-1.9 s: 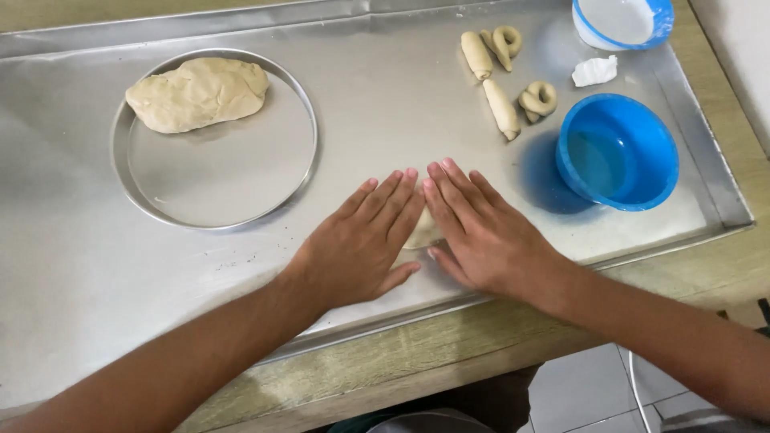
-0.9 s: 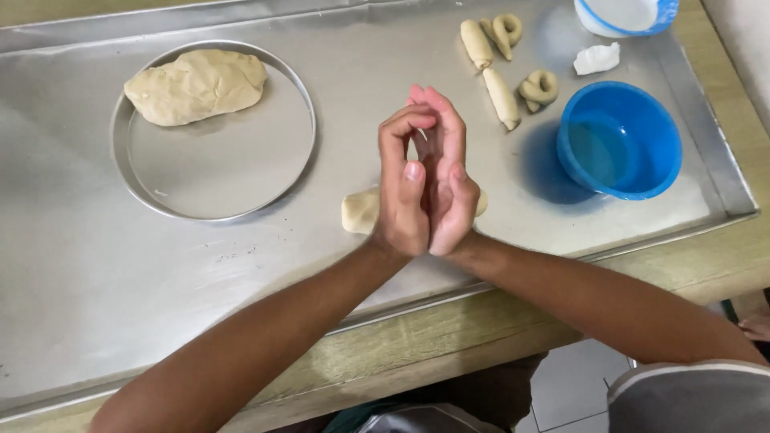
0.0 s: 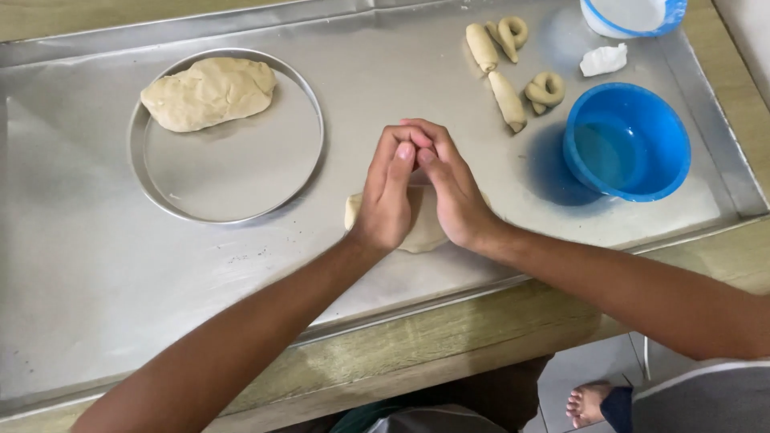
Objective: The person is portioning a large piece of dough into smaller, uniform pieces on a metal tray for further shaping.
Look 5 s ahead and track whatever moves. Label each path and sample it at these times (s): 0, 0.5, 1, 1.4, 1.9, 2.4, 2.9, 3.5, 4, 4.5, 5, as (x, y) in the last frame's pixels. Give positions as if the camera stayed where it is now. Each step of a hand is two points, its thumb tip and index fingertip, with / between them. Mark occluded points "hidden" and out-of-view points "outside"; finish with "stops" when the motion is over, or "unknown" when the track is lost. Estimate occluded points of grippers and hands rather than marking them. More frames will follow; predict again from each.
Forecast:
smooth piece of dough: (420, 220) (419, 215) (414, 219) (413, 246) (417, 212) (398, 149) (386, 153) (442, 157) (443, 196) (420, 221) (457, 194)
left hand: (400, 146)/(429, 144) (356, 161)/(408, 178) (410, 232)/(395, 195) (416, 277)/(406, 226) (418, 243)/(405, 219) (400, 168)/(377, 146) (386, 138)/(363, 100) (410, 166)/(410, 106) (376, 206)/(428, 153) (339, 197)/(418, 174) (393, 155)/(411, 114)
right hand: (429, 150)/(407, 118) (459, 174)/(418, 136) (411, 248)/(402, 191) (413, 292)/(416, 222) (422, 261)/(424, 210) (396, 178)/(409, 154) (422, 98)/(400, 133) (433, 148)/(429, 136) (509, 193)/(449, 156) (482, 266)/(420, 170) (539, 203)/(442, 114)

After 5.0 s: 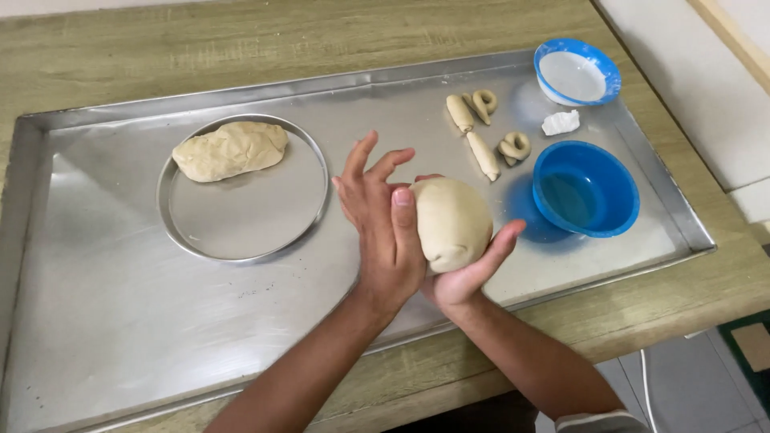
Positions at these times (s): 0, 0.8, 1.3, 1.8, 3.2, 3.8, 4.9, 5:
smooth piece of dough: (451, 224) (412, 225) (476, 204) (417, 224) (410, 222) (414, 224) (442, 225) (439, 229)
left hand: (399, 190)/(412, 158) (348, 174)/(408, 182) (437, 201)/(436, 155) (370, 170)/(397, 200) (477, 199)/(455, 166) (450, 225)/(441, 188) (488, 241)/(469, 199) (484, 210)/(449, 225)
right hand: (518, 228)/(437, 159) (486, 205)/(411, 157) (481, 190)/(431, 171) (421, 254)/(427, 169) (446, 167)/(411, 182) (458, 163)/(395, 180) (458, 180)/(423, 184) (454, 185)/(419, 193)

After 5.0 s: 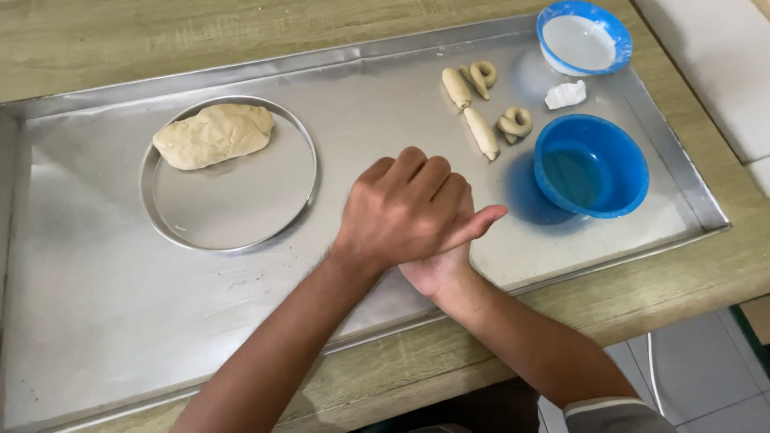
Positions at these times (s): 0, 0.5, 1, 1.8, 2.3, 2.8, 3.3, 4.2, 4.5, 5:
smooth piece of dough: (426, 213) (416, 229) (419, 225) (414, 218) (389, 223) (417, 211) (417, 213) (402, 242) (391, 246) (394, 256)
left hand: (470, 191)/(435, 209) (475, 197)/(430, 198) (452, 172)/(403, 194) (369, 175)/(399, 171) (410, 159)/(377, 190) (415, 165)/(390, 189) (426, 182)/(414, 189) (423, 187)/(397, 184) (430, 187)/(406, 152) (402, 211)/(405, 190)
right hand: (441, 166)/(405, 176) (445, 172)/(410, 193) (440, 181)/(404, 186) (434, 179)/(395, 184) (417, 162)/(365, 175) (435, 175)/(399, 175) (439, 169)/(407, 180) (415, 233)/(429, 204) (361, 248)/(403, 163) (359, 302)/(386, 199)

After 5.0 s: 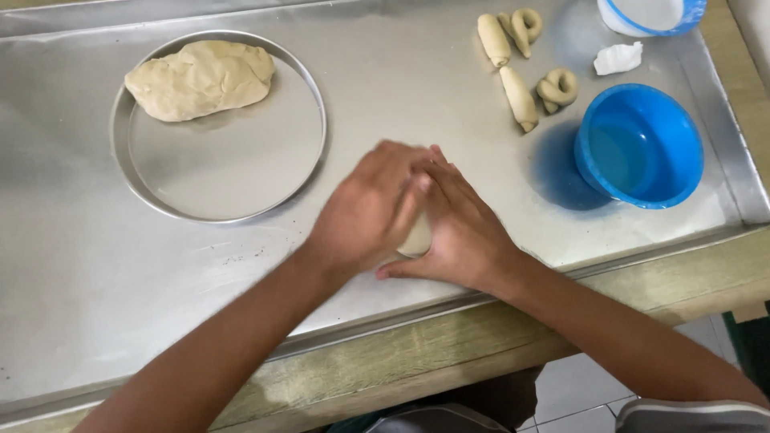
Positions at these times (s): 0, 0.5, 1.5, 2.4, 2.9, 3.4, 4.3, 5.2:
smooth piece of dough: (414, 235) (407, 249) (426, 208) (429, 191) (475, 223) (409, 204) (447, 263) (420, 251)
left hand: (430, 185)/(434, 160) (444, 286)/(391, 196) (361, 160)/(368, 136) (413, 141)/(453, 138) (523, 267)/(529, 197) (504, 266)/(460, 262) (398, 380)/(474, 238) (429, 313)/(396, 239)
right hand: (370, 282)/(406, 168) (396, 282)/(400, 196) (393, 195)/(398, 176) (546, 142)/(431, 66) (528, 214)/(460, 149) (466, 143)/(395, 156) (479, 147)/(386, 153) (397, 170)/(383, 222)

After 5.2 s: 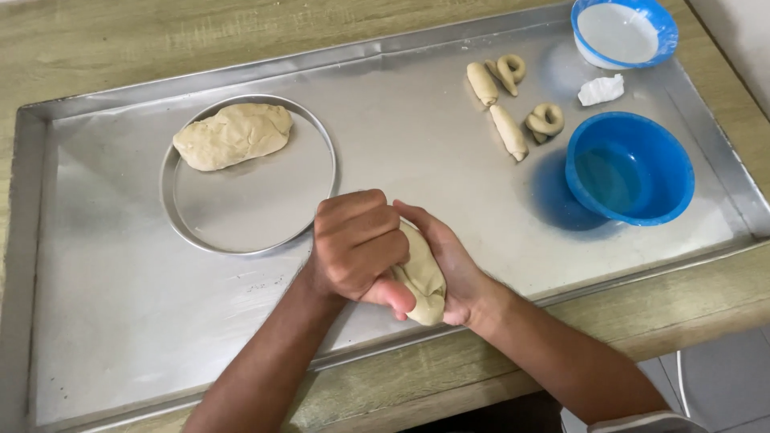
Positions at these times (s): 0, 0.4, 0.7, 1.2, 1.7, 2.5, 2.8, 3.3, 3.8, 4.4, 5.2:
smooth piece of dough: (415, 272) (411, 270) (406, 262) (392, 241) (412, 276) (416, 292) (418, 265) (404, 240) (426, 222) (398, 235) (433, 227)
left hand: (414, 321)/(392, 261) (430, 359)/(404, 279) (443, 363)/(409, 286) (437, 422)/(425, 300) (395, 391)/(392, 299) (382, 337)/(383, 293) (426, 382)/(415, 286) (469, 364)/(421, 297) (475, 354)/(458, 283) (466, 366)/(424, 307) (413, 250)/(425, 196)
right hand: (396, 202)/(385, 248) (390, 207)/(386, 248) (399, 205)/(390, 239) (412, 197)/(429, 235) (389, 208)/(390, 259) (397, 223)/(392, 266) (402, 201)/(392, 231) (414, 208)/(413, 236) (447, 192)/(416, 226) (429, 194)/(401, 235) (475, 175)/(421, 176)

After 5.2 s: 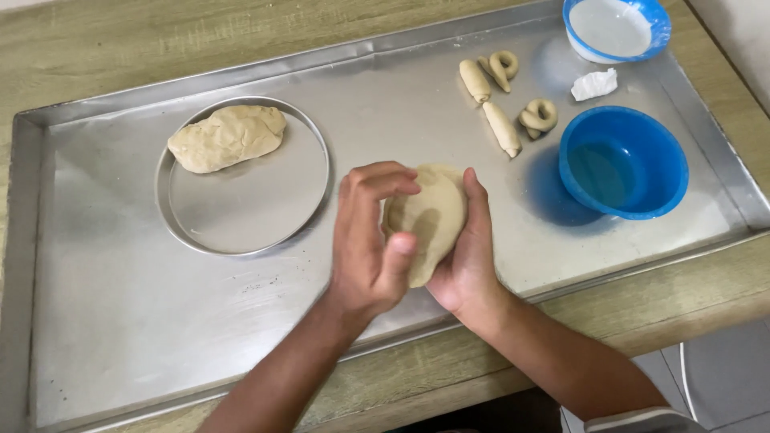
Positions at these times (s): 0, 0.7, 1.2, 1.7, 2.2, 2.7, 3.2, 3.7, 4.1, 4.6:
smooth piece of dough: (425, 221) (438, 222) (438, 226) (431, 228) (425, 236) (393, 223) (422, 243) (414, 263) (419, 250) (416, 249)
left hand: (401, 242)/(414, 190) (492, 297)/(472, 193) (476, 284)/(460, 201) (462, 245)/(437, 159) (445, 222)/(434, 186) (408, 246)/(395, 203) (414, 230)/(421, 176) (429, 228)/(431, 187) (401, 208)/(398, 168) (438, 263)/(431, 181)
right hand: (468, 170)/(415, 172) (459, 166)/(397, 163) (469, 185)/(399, 181) (449, 174)/(399, 163) (438, 172)/(393, 192) (452, 169)/(388, 171) (424, 187)/(401, 209) (419, 213)/(391, 187) (433, 207)/(399, 190) (442, 239)/(436, 166)

